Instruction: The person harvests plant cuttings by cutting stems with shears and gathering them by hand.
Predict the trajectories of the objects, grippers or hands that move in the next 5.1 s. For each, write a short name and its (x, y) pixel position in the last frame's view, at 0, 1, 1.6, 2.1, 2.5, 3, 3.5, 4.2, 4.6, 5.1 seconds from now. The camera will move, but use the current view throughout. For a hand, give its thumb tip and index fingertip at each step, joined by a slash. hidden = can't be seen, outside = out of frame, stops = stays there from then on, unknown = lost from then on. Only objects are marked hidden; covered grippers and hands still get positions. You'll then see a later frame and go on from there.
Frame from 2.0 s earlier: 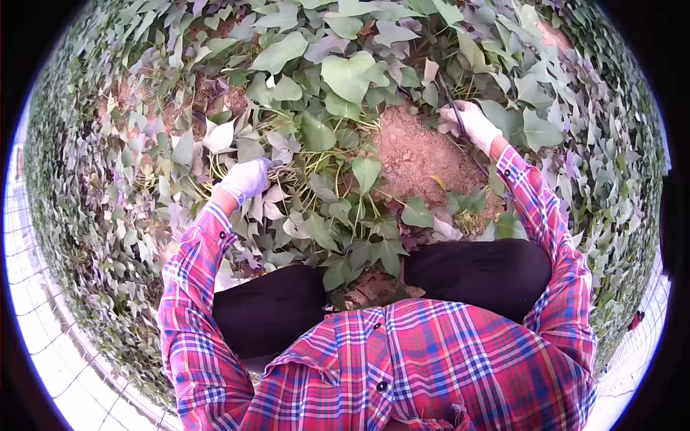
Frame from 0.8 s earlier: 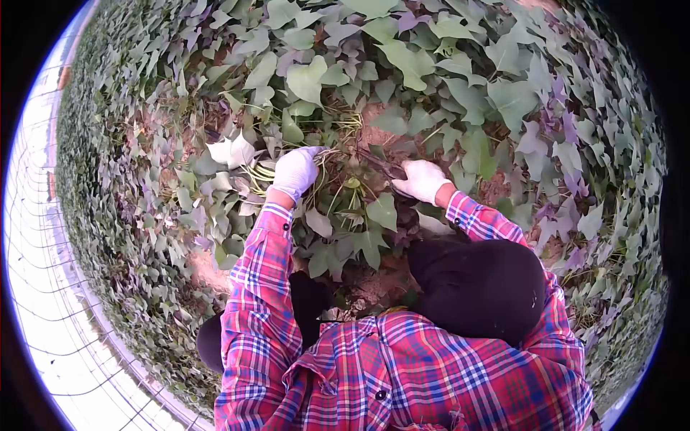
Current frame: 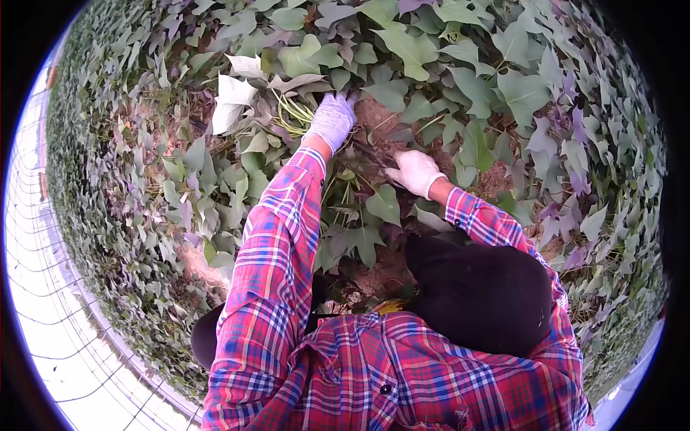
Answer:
dark metal shears: (377, 156) (367, 190) (360, 159) (354, 150) (348, 158) (357, 151) (359, 153) (358, 156) (357, 159) (399, 176)
bunch of leafy vine cuttings: (286, 110) (324, 217) (329, 217) (334, 226) (336, 224) (340, 221) (342, 220) (341, 224) (352, 229) (338, 229)
left hand: (342, 114)/(346, 106) (323, 177)/(319, 166) (327, 194)/(325, 171) (336, 201)/(333, 175) (346, 195)/(340, 181) (340, 186)/(340, 181) (340, 188)/(339, 177) (341, 199)/(342, 182) (359, 201)/(349, 180) (331, 197)/(324, 200)
right hand: (388, 172)/(402, 166) (381, 204)/(390, 195) (360, 183)/(368, 178) (350, 174)/(351, 170) (342, 183)/(344, 168) (352, 178)/(350, 163) (352, 179)/(350, 165) (351, 182)/(348, 166) (352, 183)/(350, 169) (393, 185)/(412, 178)

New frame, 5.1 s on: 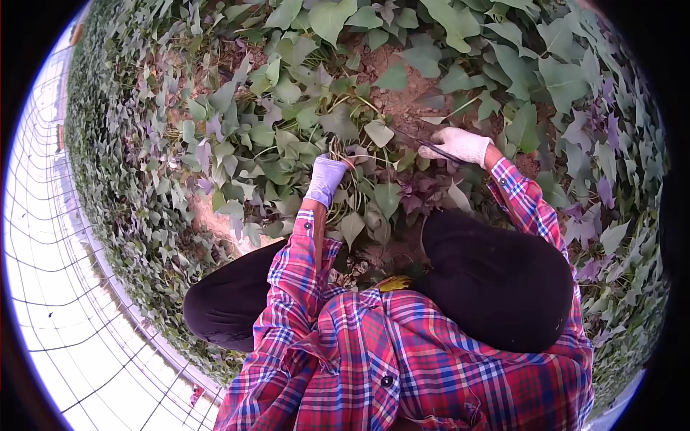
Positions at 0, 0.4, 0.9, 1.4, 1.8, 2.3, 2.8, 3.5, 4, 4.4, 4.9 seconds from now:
dark metal shears: (427, 145) (424, 139) (418, 129) (412, 131) (411, 146) (404, 133) (400, 140) (404, 137) (394, 137) (384, 152) (381, 140)
bunch of leafy vine cuttings: (357, 192) (371, 186) (376, 178) (371, 179) (357, 189) (330, 191) (330, 189) (346, 154) (329, 161) (328, 172) (346, 173)
left hand: (354, 158)/(347, 160) (377, 141)/(361, 151) (371, 134)/(370, 147) (355, 134)/(352, 137) (338, 150)/(340, 153) (317, 149)/(314, 153) (342, 146)/(334, 127) (352, 96)/(353, 94) (321, 113)/(316, 110) (322, 134)/(314, 124) (340, 128)/(338, 128)
right hand: (420, 153)/(440, 151) (408, 143)/(429, 141) (409, 138)/(424, 133) (402, 141)/(423, 144) (396, 147)/(411, 165) (414, 115)/(397, 150) (406, 120)/(384, 153) (412, 117)/(391, 144) (395, 131)/(392, 156) (388, 145)/(384, 176) (389, 132)/(379, 165)

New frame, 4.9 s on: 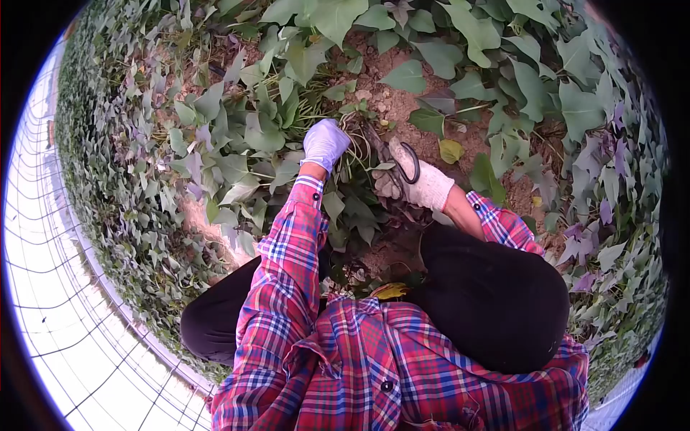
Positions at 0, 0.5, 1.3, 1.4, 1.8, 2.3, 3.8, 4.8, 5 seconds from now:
dark metal shears: (385, 151) (384, 158) (373, 80) (377, 85) (360, 142) (366, 142) (357, 145) (368, 139) (354, 124)
bunch of leafy vine cuttings: (345, 181) (350, 182) (326, 169) (324, 181) (338, 202) (320, 176) (318, 196) (328, 190) (333, 176)
left hand: (340, 133)/(336, 133) (345, 134)/(340, 134) (319, 131)/(303, 116) (313, 148)/(301, 134) (336, 177)/(319, 158) (306, 128)/(292, 123) (300, 174)/(286, 164) (311, 154)/(302, 150) (311, 144)/(298, 144)
right hand: (394, 143)/(381, 177) (381, 154)/(384, 179) (367, 78)/(378, 101) (370, 79)/(376, 106) (358, 134)/(369, 164) (358, 140)/(370, 165) (353, 149)/(374, 158) (361, 140)/(378, 158) (345, 124)/(363, 147)

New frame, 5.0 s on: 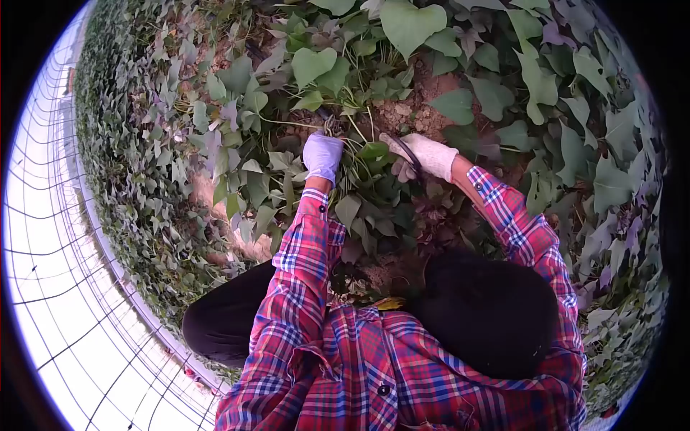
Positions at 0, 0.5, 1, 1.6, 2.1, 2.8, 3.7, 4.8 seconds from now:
dark metal shears: (391, 140) (384, 137) (398, 164) (379, 160) (334, 171) (303, 156) (295, 155) (199, 182)
bunch of leafy vine cuttings: (354, 181) (353, 176) (330, 191) (148, 265) (233, 219) (241, 212) (255, 217) (218, 253)
left hand: (337, 144)/(325, 141) (343, 131)/(338, 136) (310, 159)/(306, 154) (105, 281)/(110, 277) (253, 189)/(260, 172) (260, 189)/(261, 180) (255, 190)/(256, 187) (208, 236)/(195, 216)
right hand: (383, 140)/(394, 164) (375, 139)/(378, 158) (391, 166)/(399, 185) (371, 167)/(383, 171) (326, 182)/(359, 181) (288, 161)/(318, 171) (285, 155)/(307, 171) (203, 210)/(208, 197)

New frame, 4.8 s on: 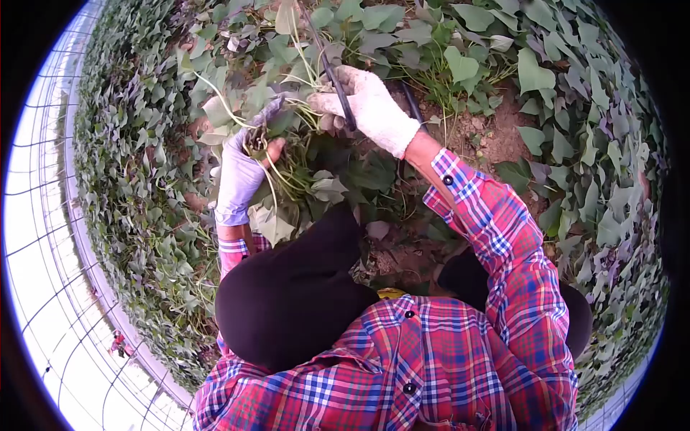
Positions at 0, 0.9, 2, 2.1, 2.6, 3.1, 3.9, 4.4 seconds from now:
dark metal shears: (329, 70) (406, 174) (396, 167) (395, 168) (382, 132) (363, 149) (287, 76) (569, 73)
bunch of leafy vine cuttings: (282, 167) (298, 182) (305, 166) (303, 167) (268, 175) (300, 176) (276, 207) (275, 188)
left hand: (286, 139)/(274, 110) (317, 146)/(299, 140) (354, 147)/(349, 147) (352, 145)/(348, 147) (256, 165)/(255, 157) (304, 154)/(307, 134) (344, 168)/(321, 124) (205, 163)/(214, 144)
right hand: (315, 102)/(320, 93) (410, 164)/(405, 192) (388, 164)/(396, 186) (387, 167)/(397, 187) (375, 144)/(379, 147) (352, 156)/(354, 143) (324, 204)/(347, 132) (513, 95)/(511, 86)

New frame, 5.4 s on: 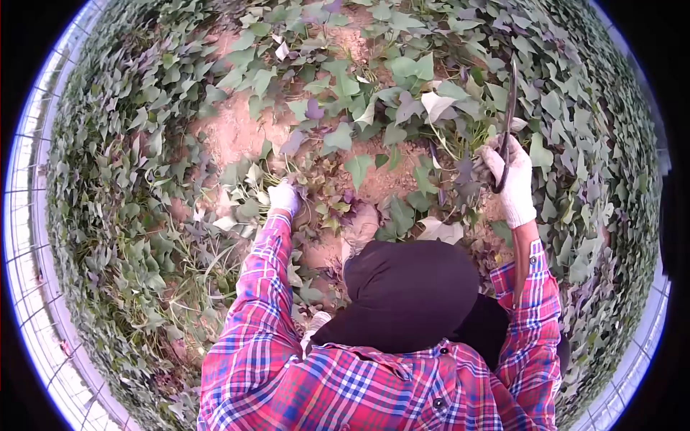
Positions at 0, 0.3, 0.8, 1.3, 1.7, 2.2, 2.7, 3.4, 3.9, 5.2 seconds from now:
dark metal shears: (507, 135) (528, 143) (640, 222) (579, 230) (537, 183) (476, 194) (504, 173) (492, 205) (510, 196) (483, 164)
vine sprig with purplish leaves: (453, 159) (492, 189) (554, 279) (548, 143) (455, 183) (473, 208) (457, 207) (431, 125) (452, 186) (420, 141)
left hand: (299, 191)/(297, 180) (282, 197)/(280, 193) (579, 259)/(583, 220) (551, 143)/(557, 137) (454, 169)/(457, 164) (467, 199)/(471, 202) (458, 197)/(461, 182) (430, 119)/(438, 115) (445, 180)/(457, 171) (422, 127)/(428, 125)
right hand: (487, 148)/(489, 145) (515, 164)/(518, 157) (632, 230)/(628, 215) (580, 227)/(567, 236) (536, 183)/(526, 196) (480, 207)/(486, 209) (505, 171)/(501, 191) (492, 203)/(492, 227) (510, 192)/(506, 214) (492, 156)/(473, 177)

